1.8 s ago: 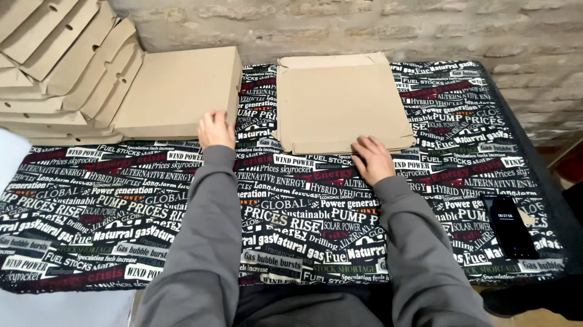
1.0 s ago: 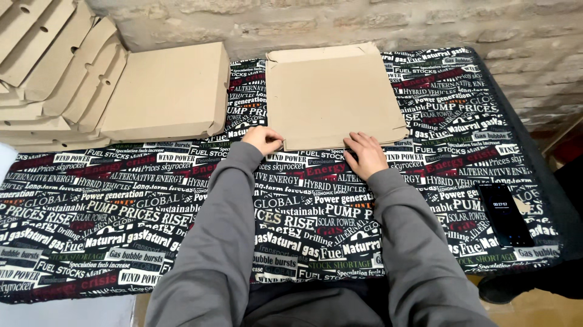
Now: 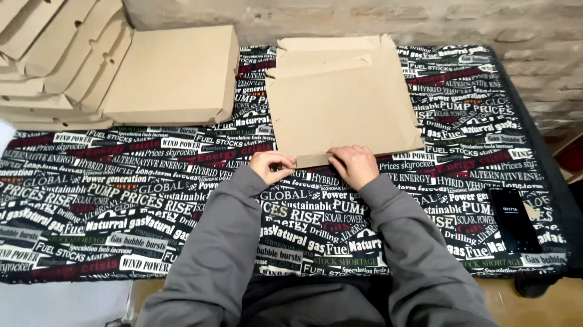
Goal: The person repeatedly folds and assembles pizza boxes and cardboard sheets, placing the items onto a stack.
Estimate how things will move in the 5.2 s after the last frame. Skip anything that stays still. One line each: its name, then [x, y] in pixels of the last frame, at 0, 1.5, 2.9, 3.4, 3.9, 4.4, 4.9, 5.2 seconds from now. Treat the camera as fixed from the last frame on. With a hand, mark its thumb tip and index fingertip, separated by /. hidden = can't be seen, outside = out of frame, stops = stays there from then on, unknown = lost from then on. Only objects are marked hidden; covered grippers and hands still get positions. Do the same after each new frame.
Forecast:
cardboard pizza box lid with vent holes: [339, 113] [311, 117] [343, 108] [341, 110] [340, 119] [343, 110] [332, 124] [344, 123]
left hand: [293, 171]/[293, 167] [268, 157]/[270, 133] [289, 153]/[289, 151] [281, 152]/[294, 141] [277, 152]/[275, 134] [262, 147]/[268, 134] [271, 151]/[275, 143] [293, 162]/[289, 149]
right hand: [329, 159]/[329, 150] [387, 140]/[378, 134] [354, 158]/[349, 154] [354, 160]/[343, 160] [371, 140]/[375, 125] [356, 167]/[343, 159] [407, 129]/[412, 113] [329, 179]/[328, 162]

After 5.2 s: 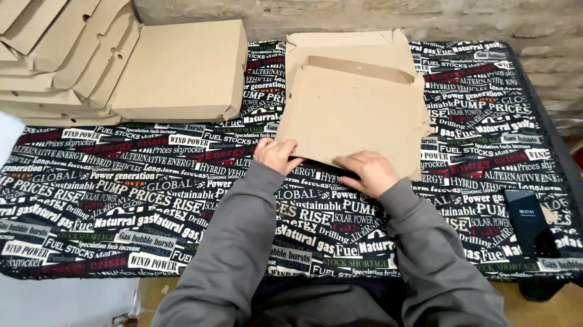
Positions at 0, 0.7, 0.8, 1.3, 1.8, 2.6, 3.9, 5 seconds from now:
cardboard pizza box lid with vent holes: [353, 121] [360, 111] [360, 111] [359, 111] [356, 120] [346, 229] [192, 66] [187, 67]
left hand: [300, 159]/[296, 147] [300, 154]/[300, 150] [297, 151]/[296, 149] [311, 169]/[307, 140] [295, 160]/[293, 158] [273, 301]/[266, 301] [127, 112]/[121, 106] [306, 137]/[304, 127]
right hand: [337, 178]/[336, 160] [365, 161]/[361, 157] [365, 160]/[360, 157] [362, 161]/[357, 157] [355, 168]/[352, 164] [423, 152]/[421, 144] [413, 145]/[414, 136] [363, 140]/[361, 133]

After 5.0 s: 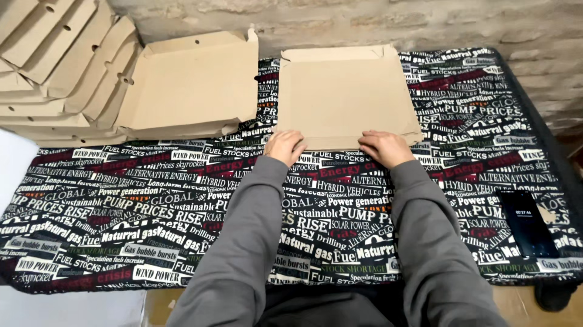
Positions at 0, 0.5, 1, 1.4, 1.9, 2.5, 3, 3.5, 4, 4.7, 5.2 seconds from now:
cardboard pizza box base: [344, 96] [345, 96] [344, 94] [347, 95] [346, 95] [348, 110] [347, 111] [353, 98] [355, 103] [358, 103] [346, 112]
left hand: [305, 146]/[303, 137] [307, 147]/[304, 138] [306, 138]/[301, 136] [288, 143]/[283, 130] [285, 141]/[292, 128] [334, 163]/[327, 152] [293, 144]/[294, 137] [285, 139]/[284, 124] [306, 144]/[305, 142] [315, 152]/[316, 150] [289, 139]/[298, 125]
right hand: [361, 147]/[359, 140] [362, 148]/[359, 142] [367, 136]/[363, 132] [368, 138]/[365, 134] [370, 146]/[361, 137] [334, 179]/[335, 160] [364, 168]/[354, 165] [399, 148]/[404, 135] [355, 153]/[345, 144] [355, 156]/[343, 145] [363, 152]/[357, 155]

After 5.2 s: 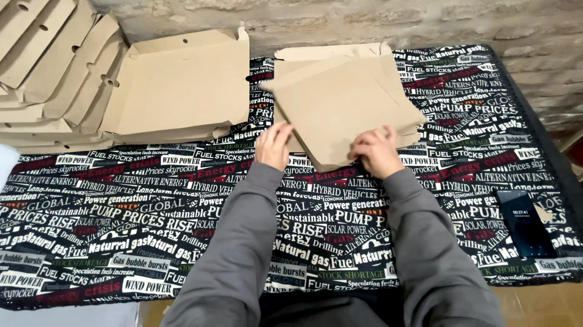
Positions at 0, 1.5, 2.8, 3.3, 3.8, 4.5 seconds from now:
cardboard pizza box base: [341, 113] [353, 110] stops
left hand: [283, 141]/[292, 126] [307, 153]/[306, 152] [302, 169]/[295, 145] [303, 154]/[303, 152] [300, 148]/[300, 146] [307, 157]/[304, 151]
right hand: [358, 152]/[352, 156] [351, 157]/[340, 152] [359, 154]/[349, 150] [362, 154]/[353, 150] [359, 153]/[350, 149] [353, 158]/[343, 155]

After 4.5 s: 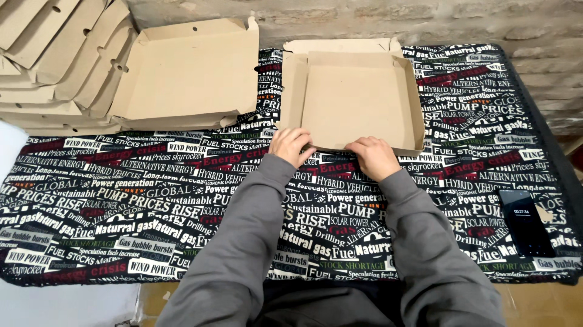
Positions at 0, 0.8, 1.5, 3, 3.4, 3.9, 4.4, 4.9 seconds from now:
cardboard pizza box lid with vent holes: [189, 74] [189, 74] [197, 78] [371, 169] [341, 188] [346, 170] [343, 156] [339, 155]
cardboard pizza box base: [360, 102] [348, 149] [346, 167] hidden hidden hidden hidden hidden
left hand: [312, 149]/[309, 144] [281, 153]/[273, 136] [229, 100]/[239, 101] [293, 211]/[279, 172] [282, 239]/[265, 190] [284, 198]/[271, 178] [282, 177]/[271, 163] [291, 133]/[275, 133]
right hand: [358, 152]/[348, 149] [355, 206]/[344, 203] [355, 230]/[352, 219] [434, 222]/[438, 202] [422, 205]/[419, 202] [418, 190]/[412, 188] [403, 176]/[407, 174] [391, 148]/[396, 146]

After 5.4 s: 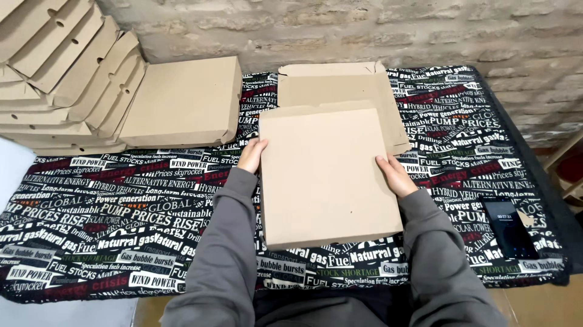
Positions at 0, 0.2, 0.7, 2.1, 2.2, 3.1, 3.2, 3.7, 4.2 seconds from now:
cardboard pizza box lid with vent holes: [326, 174] [321, 182] [317, 187] [333, 165] [337, 160] [327, 151] [326, 149] [217, 100] [180, 91]
left hand: [271, 138]/[268, 139] [257, 135]/[241, 118] [247, 134]/[229, 115] [285, 160]/[273, 148] [287, 178]/[275, 158] [274, 176]/[243, 170] [272, 175]/[245, 169] [169, 141]/[153, 149] [160, 124]/[113, 133]
right hand: [373, 152]/[376, 149] [366, 159]/[369, 155] [360, 163]/[361, 155] [389, 151]/[393, 141] [395, 150]/[399, 139] [386, 153]/[392, 141] [385, 152]/[391, 138] [371, 162]/[366, 149] [365, 164]/[363, 152]

